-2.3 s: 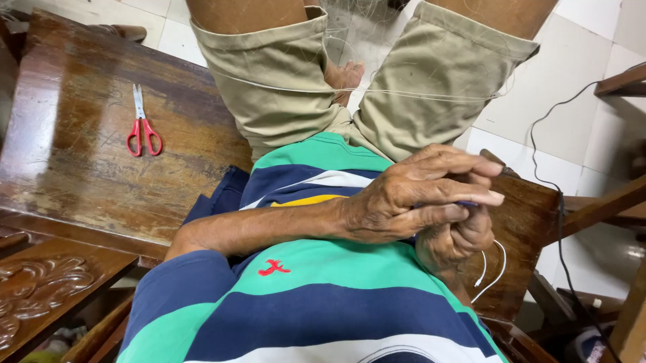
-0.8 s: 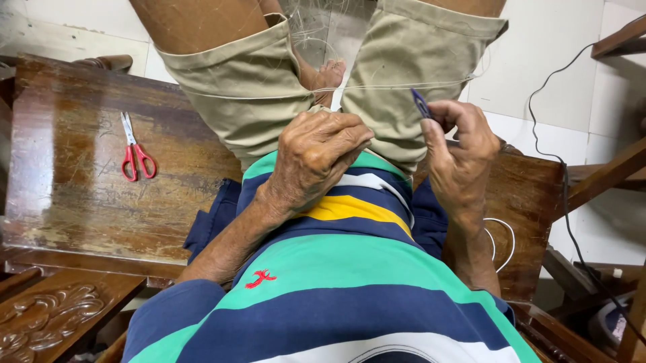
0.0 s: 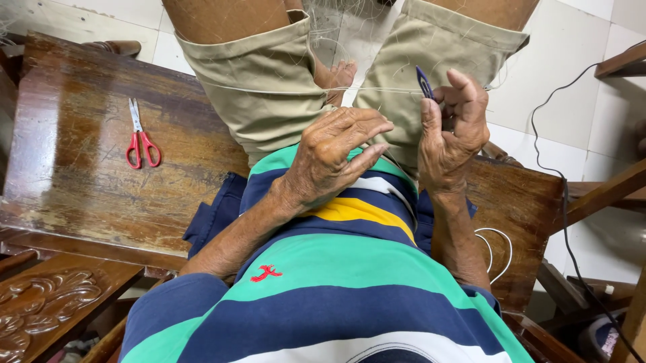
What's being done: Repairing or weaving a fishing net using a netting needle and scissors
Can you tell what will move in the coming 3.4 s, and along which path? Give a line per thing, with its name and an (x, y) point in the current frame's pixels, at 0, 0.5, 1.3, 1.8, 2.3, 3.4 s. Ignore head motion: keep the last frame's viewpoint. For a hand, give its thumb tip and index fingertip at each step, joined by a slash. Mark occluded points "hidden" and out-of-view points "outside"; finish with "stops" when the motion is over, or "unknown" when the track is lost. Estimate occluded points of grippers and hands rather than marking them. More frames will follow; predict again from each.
dark blue netting needle: (428, 93) (434, 83) (466, 85) (524, 83) (542, 79) (527, 187)
left hand: (386, 141)/(391, 128) (392, 145)/(394, 127) (407, 153)/(413, 132) (408, 151)/(416, 126) (410, 147)/(422, 122) (370, 92)/(379, 66)
right hand: (430, 95)/(452, 74) (430, 88)/(451, 63) (478, 76)/(482, 68) (542, 77)/(558, 71) (561, 77)/(572, 71) (612, 234)/(595, 182)

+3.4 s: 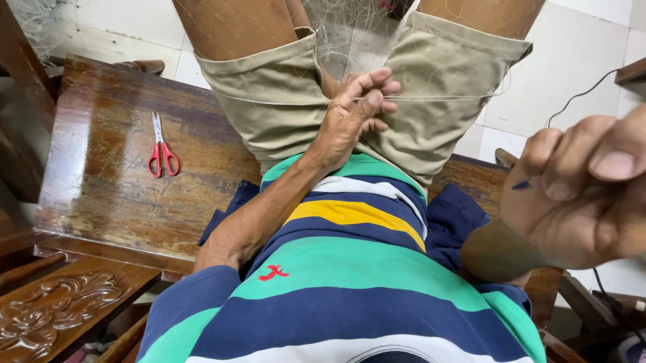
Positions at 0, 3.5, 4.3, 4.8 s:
dark blue netting needle: (535, 182) (392, 78) (245, 156) (252, 175)
clear nylon fishing net: (353, 66) (357, 4) (366, 70) (363, 64)
left hand: (379, 96)/(388, 72) (399, 88)/(387, 111) (361, 90)/(375, 110) (377, 100)/(371, 104)
right hand: (623, 226)/(604, 175) (407, 110)/(395, 60) (249, 162)/(229, 144) (260, 181)/(240, 166)

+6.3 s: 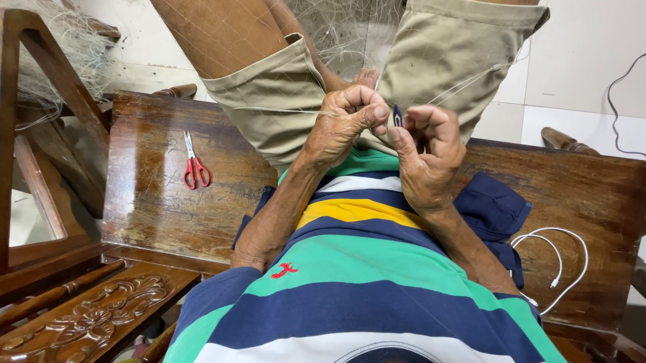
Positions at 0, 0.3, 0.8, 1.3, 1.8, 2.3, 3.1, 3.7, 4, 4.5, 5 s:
dark blue netting needle: (399, 123) (406, 122) (563, 96) (411, 120) (417, 104) (443, 102) (477, 109) (461, 151) (467, 153) (411, 182) (425, 194)
clear nylon fishing net: (358, 71) (358, 70) (355, 70) (355, 72) (347, 68) stops
left hand: (390, 105)/(387, 110) (388, 105)/(385, 108) (379, 107)/(376, 111) (383, 110)/(378, 115) (360, 88)/(373, 102) (359, 87)/(367, 99) (349, 84)/(359, 94) (362, 94)/(366, 101) (357, 90)/(361, 103) (363, 90)/(367, 98) (363, 91)/(366, 97)
right hand: (392, 123)/(409, 109) (406, 109)/(409, 104) (566, 98)/(563, 78) (400, 140)/(408, 115) (404, 108)/(414, 110) (421, 100)/(431, 103) (454, 106)/(458, 111) (440, 148)/(441, 151) (451, 150)/(448, 154) (397, 182)/(393, 180) (403, 190)/(401, 194)

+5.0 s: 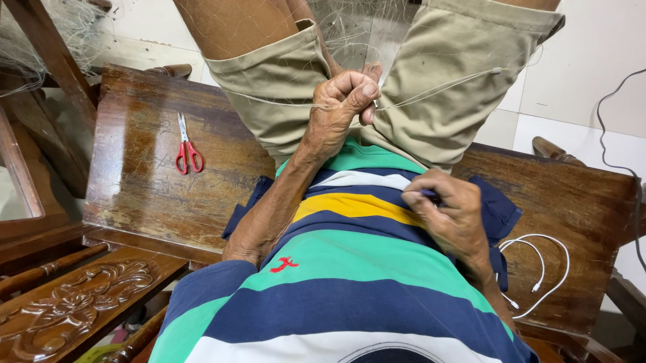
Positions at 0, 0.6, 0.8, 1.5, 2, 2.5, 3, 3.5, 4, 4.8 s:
dark blue netting needle: (429, 195) (495, 129) (498, 138) (501, 148) (513, 147) (511, 146) (483, 165) (467, 185) (490, 184) (527, 141)
clear nylon fishing net: (358, 63) (358, 63) (357, 63) (357, 62) (357, 62) (359, 57) (357, 55) (363, 46) (369, 44) (363, 39)
left hand: (375, 86)/(376, 93) (374, 86)/(376, 97) (374, 86)/(377, 97) (375, 85)/(376, 97) (379, 88)/(378, 102) (366, 78)/(379, 78) (366, 78)/(378, 74) (367, 70)/(386, 63) (402, 78)/(422, 67) (410, 310)/(440, 258)
right hand: (408, 190)/(404, 193) (493, 115)/(492, 121) (498, 129)/(498, 133) (501, 138)/(499, 143) (500, 136)/(498, 146) (488, 139)/(489, 141) (452, 153)/(456, 154) (438, 181)/(440, 183) (461, 173)/(460, 176) (522, 141)/(516, 122)

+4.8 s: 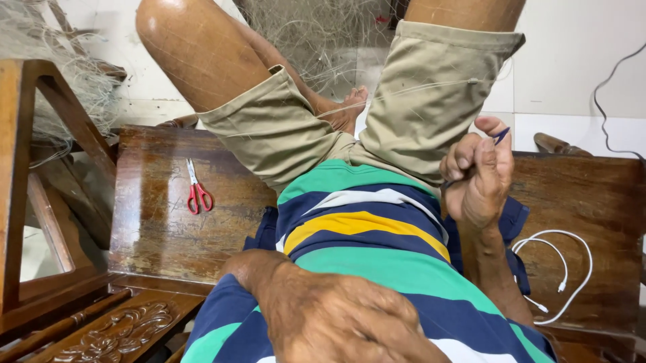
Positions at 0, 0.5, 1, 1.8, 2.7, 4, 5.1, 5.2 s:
dark blue netting needle: (497, 139) (445, 175) (461, 163) (405, 161) (362, 162) (389, 176) (358, 112) (365, 125)
left hand: (398, 313)/(415, 258) (442, 182)/(450, 163) (398, 153)/(395, 145) (403, 169)/(410, 143) (352, 153)/(366, 148) (399, 160)/(408, 156) (356, 118)/(368, 103) (362, 126)/(372, 118)
right hand: (491, 140)/(483, 123) (471, 182)/(453, 141) (466, 166)/(454, 146) (411, 166)/(395, 167) (427, 148)/(435, 134) (433, 127)/(429, 118) (405, 133)/(410, 135) (407, 135)/(411, 136)

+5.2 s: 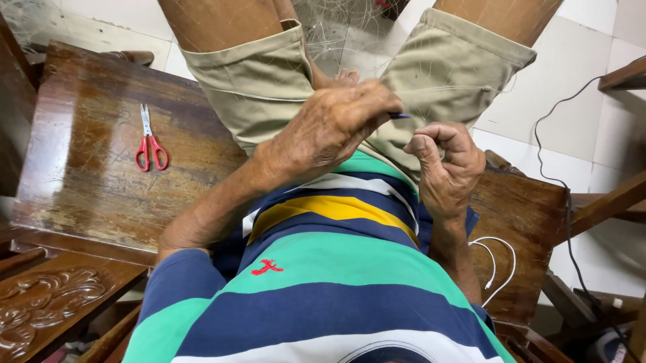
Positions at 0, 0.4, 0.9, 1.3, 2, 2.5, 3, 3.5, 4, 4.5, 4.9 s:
dark blue netting needle: (392, 115) (420, 106) (438, 115) (447, 115) (497, 119) (527, 156) (468, 107) (466, 115) (464, 122) (563, 196) (512, 164)
clear nylon fishing net: (348, 52) (351, 44) (365, 48) (366, 45) (370, 31) (375, 31) (379, 24) (362, 41) (357, 48) (357, 48) (354, 54)
left hand: (388, 115)/(400, 110) (403, 92)/(410, 93) (427, 105)/(435, 101) (434, 106)/(442, 103) (378, 84)/(441, 56) (373, 50)/(399, 41) (407, 57)/(425, 48) (420, 106)/(441, 97) (427, 144)/(446, 137) (406, 183)/(400, 162) (376, 74)/(382, 46)
right hand: (418, 133)/(420, 135) (422, 137)/(424, 137) (425, 135)/(429, 134) (460, 121)/(461, 109) (543, 145)/(537, 143) (587, 170)/(599, 151) (471, 110)/(470, 81) (421, 102)/(439, 62) (480, 110)/(469, 102) (610, 240)/(614, 204) (492, 165)/(499, 158)

